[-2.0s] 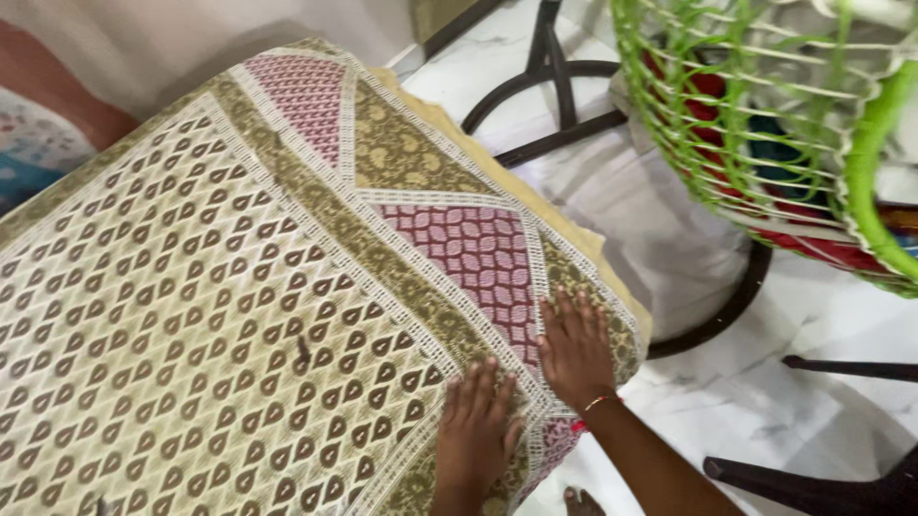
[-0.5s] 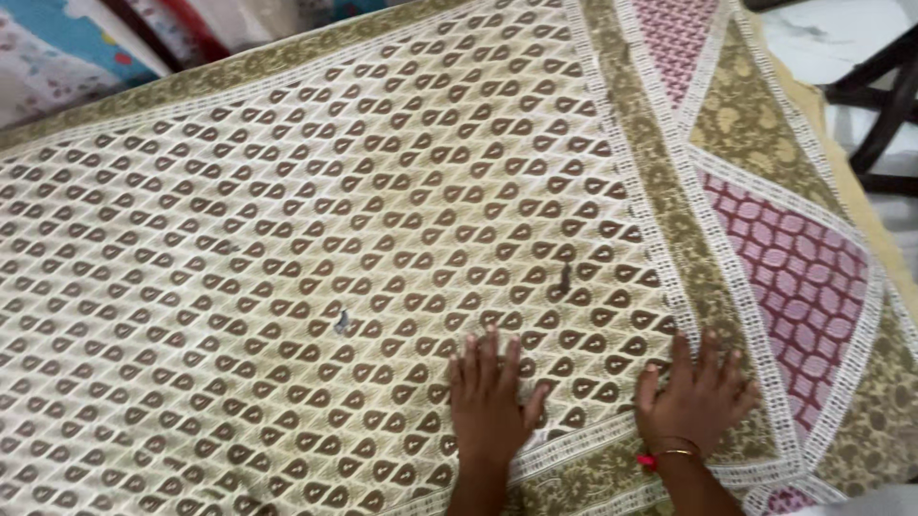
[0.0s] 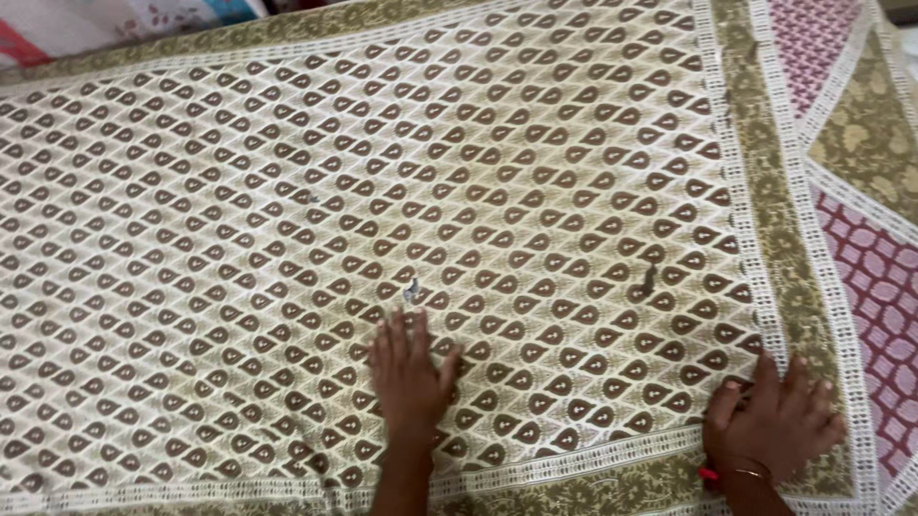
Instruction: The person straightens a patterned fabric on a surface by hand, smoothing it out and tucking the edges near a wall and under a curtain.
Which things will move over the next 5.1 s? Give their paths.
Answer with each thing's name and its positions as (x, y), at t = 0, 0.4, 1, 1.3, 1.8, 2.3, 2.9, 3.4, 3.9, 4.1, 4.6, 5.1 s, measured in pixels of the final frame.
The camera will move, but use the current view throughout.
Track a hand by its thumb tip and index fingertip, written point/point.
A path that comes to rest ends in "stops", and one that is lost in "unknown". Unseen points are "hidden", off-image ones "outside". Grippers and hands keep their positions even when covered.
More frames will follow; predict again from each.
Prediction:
patterned olive, cream and pink bedsheet: (402, 244) (358, 263) (358, 263) (358, 263) (358, 263) (358, 263) (299, 288) (276, 277) (294, 291) (306, 310) (297, 323) (272, 322)
left hand: (456, 347)/(417, 314) (480, 373)/(464, 344) (404, 358)/(385, 324) (403, 366)/(384, 330) (408, 377)/(389, 340) (392, 390)/(376, 347) (239, 426)/(209, 399) (208, 448)/(193, 426) (213, 448)/(194, 422) (212, 451)/(192, 422) (212, 454)/(191, 425) outside/(268, 490)
right hand: (739, 388)/(766, 374) (741, 393)/(772, 377) (719, 379)/(748, 357) (724, 389)/(753, 362) (727, 389)/(761, 360) unknown

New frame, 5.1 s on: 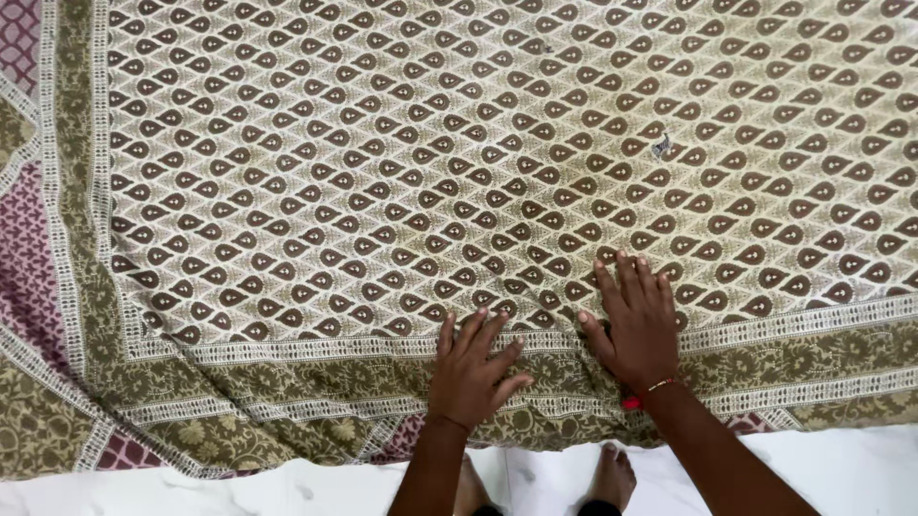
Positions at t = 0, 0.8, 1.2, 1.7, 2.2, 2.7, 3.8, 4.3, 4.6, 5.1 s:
patterned olive, cream and pink bedsheet: (480, 193) (470, 207) (460, 208) (453, 220) (425, 220) (404, 221) (366, 204) (377, 183) (391, 171) (393, 175)
left hand: (531, 381)/(516, 347) (469, 365)/(451, 354) (452, 360)/(444, 358) (416, 351)/(400, 366) (370, 366)/(356, 387) (341, 387)/(336, 401) (313, 372)/(308, 386) (267, 366)/(261, 391) (261, 369)/(256, 380) (245, 379)/(222, 423)
right hand: (584, 311)/(601, 263) (577, 338)/(598, 296) (571, 334)/(598, 296) (485, 337)/(518, 292) (472, 344)/(498, 298) (471, 345)/(495, 300) (421, 339)/(435, 295) (428, 338)/(444, 296) stops

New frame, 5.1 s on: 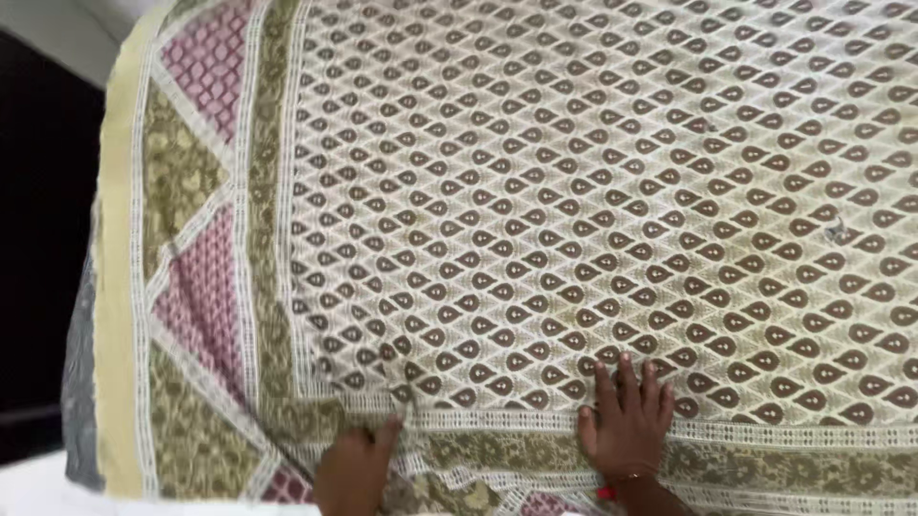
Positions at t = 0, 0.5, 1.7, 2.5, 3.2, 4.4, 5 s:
patterned olive, cream and pink bedsheet: (545, 229) (474, 249) (447, 271) (443, 274) (417, 277) (420, 281) (396, 267)
left hand: (398, 419)/(373, 459) (344, 427)/(340, 441) (333, 419)/(313, 420) (310, 407)/(311, 392) (259, 419)/(255, 426) (262, 431)/(248, 432) (250, 395)/(231, 370)
right hand: (586, 402)/(600, 360) (582, 399)/(593, 358) (428, 384)/(461, 340) (348, 429)/(357, 377) (354, 428)/(359, 381) (359, 426)/(364, 380) (336, 420)/(352, 375)

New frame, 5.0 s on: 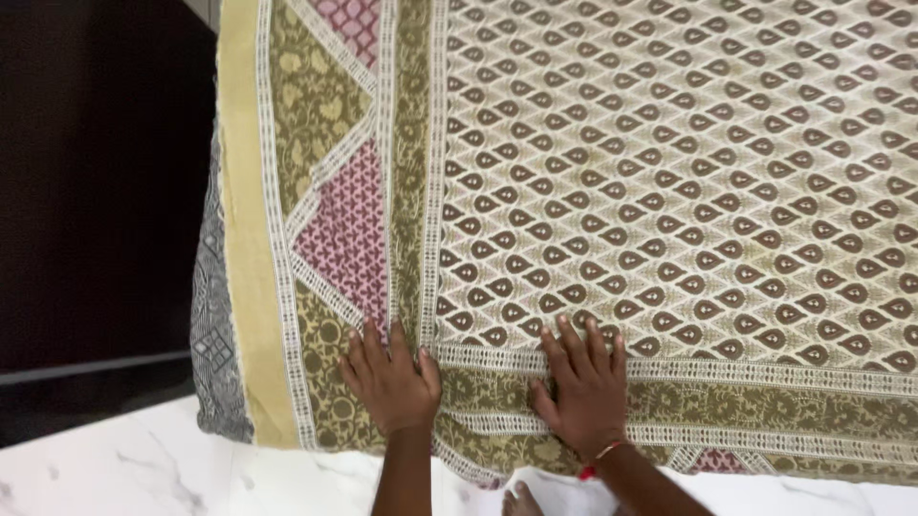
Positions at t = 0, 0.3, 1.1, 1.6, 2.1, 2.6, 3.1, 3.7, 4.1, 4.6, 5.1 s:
patterned olive, cream and pink bedsheet: (602, 208) (582, 207) (575, 147) (578, 156) (539, 173) (516, 200) (525, 206) (506, 220) (503, 224) (488, 222) (499, 218)
left hand: (418, 348)/(392, 322) (418, 354)/(395, 325) (417, 349)/(395, 326) (415, 355)/(388, 327) (381, 333)/(370, 317) (359, 330)/(330, 318) (312, 336)/(305, 328) (263, 364)/(233, 354) (193, 396)/(192, 375) (315, 339)/(307, 310) (369, 348)/(347, 295)
right hand: (533, 374)/(547, 326) (458, 348)/(479, 299) (440, 337)/(435, 295) (434, 341)/(431, 298) (437, 345)/(431, 301) (437, 343)/(433, 302) (436, 346)/(431, 303) (436, 346)/(432, 302) stops

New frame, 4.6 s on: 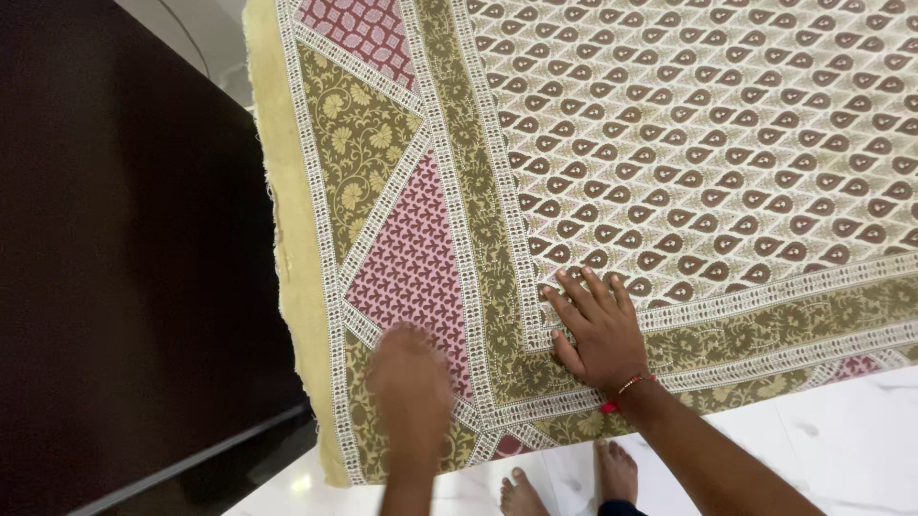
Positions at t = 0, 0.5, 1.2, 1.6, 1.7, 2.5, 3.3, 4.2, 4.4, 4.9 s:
patterned olive, cream and pink bedsheet: (588, 193) (593, 188) (599, 182) (597, 179) (594, 179) (598, 185) (566, 193) (581, 198) (568, 199) (520, 229)
left hand: (440, 359)/(423, 333) (495, 353)/(454, 307) (464, 352)/(420, 313) (416, 343)/(358, 319) (500, 376)/(467, 325) (374, 355)/(325, 343) (314, 330)/(310, 339) (425, 348)/(426, 320) (424, 365)/(410, 335) (416, 413)/(397, 384)
right hand: (558, 329)/(550, 286) (561, 326)/(553, 285) (563, 323)/(553, 283) (564, 327)/(555, 287) (562, 324)/(553, 284) (564, 325)/(554, 285) (566, 326)/(553, 288) (564, 325)/(552, 288) (562, 324)/(551, 287) (411, 357)/(400, 330)

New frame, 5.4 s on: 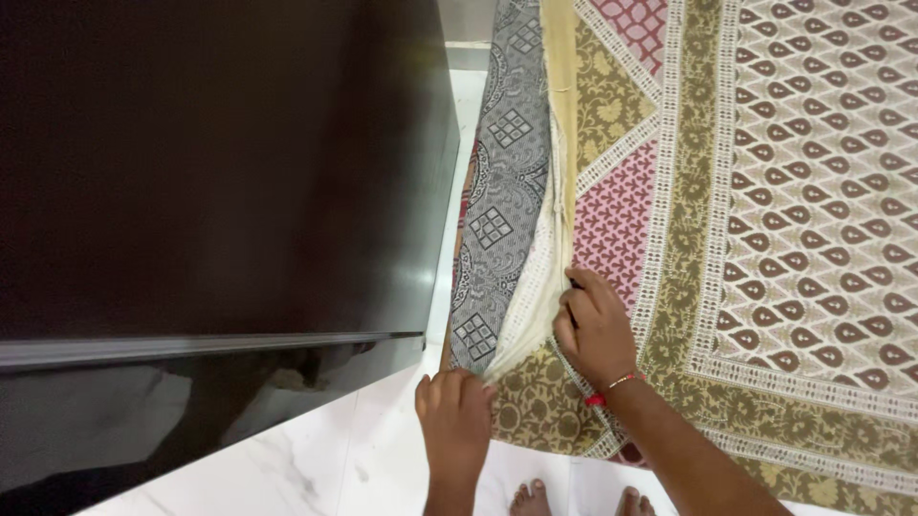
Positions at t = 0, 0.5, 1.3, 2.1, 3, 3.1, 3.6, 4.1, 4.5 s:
patterned olive, cream and pink bedsheet: (732, 236) (726, 238) (719, 231) (722, 218) (707, 142) (702, 142) (682, 131) (684, 151) (686, 147)
left hand: (490, 386)/(476, 382) (442, 374)/(440, 370) (466, 326)/(455, 316) (470, 354)/(469, 336) (470, 340)/(466, 331) (463, 335)/(458, 326) (442, 315)/(444, 320) (454, 317)/(451, 310) (490, 306)/(472, 286)
right hand: (564, 308)/(567, 299) (556, 309)/(560, 294) (554, 310)/(554, 282) (539, 321)/(526, 286) (545, 326)/(537, 291) (543, 326)/(534, 287) (480, 258)/(465, 252) (462, 273)/(460, 271) (450, 295)/(469, 290)

